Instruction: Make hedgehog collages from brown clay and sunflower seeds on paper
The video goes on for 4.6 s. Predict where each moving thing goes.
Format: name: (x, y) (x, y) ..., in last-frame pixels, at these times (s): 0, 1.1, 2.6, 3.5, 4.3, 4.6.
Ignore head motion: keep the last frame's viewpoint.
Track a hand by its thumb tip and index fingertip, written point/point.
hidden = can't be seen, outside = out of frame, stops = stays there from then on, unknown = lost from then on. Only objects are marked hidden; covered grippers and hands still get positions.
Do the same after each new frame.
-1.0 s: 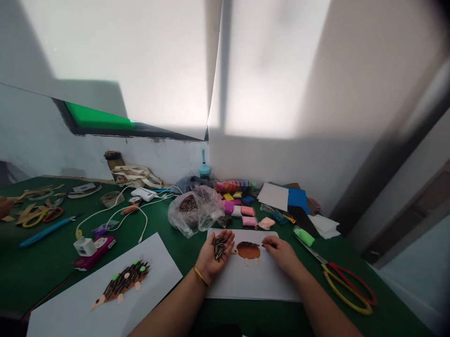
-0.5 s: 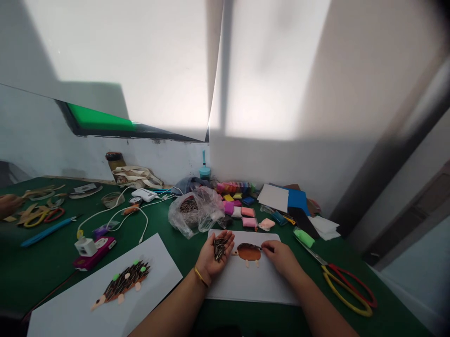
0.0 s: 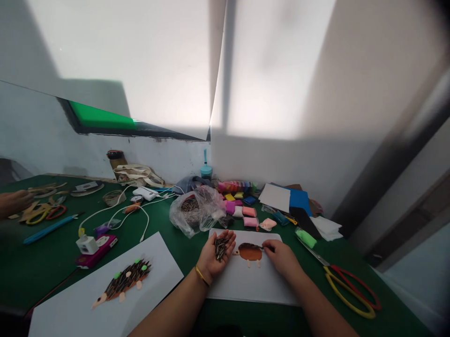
right hand: (267, 247)/(263, 246) (249, 251)/(245, 253) (245, 248)/(244, 251) (244, 249)/(245, 256) (245, 247)/(245, 252) (244, 249)/(242, 252)

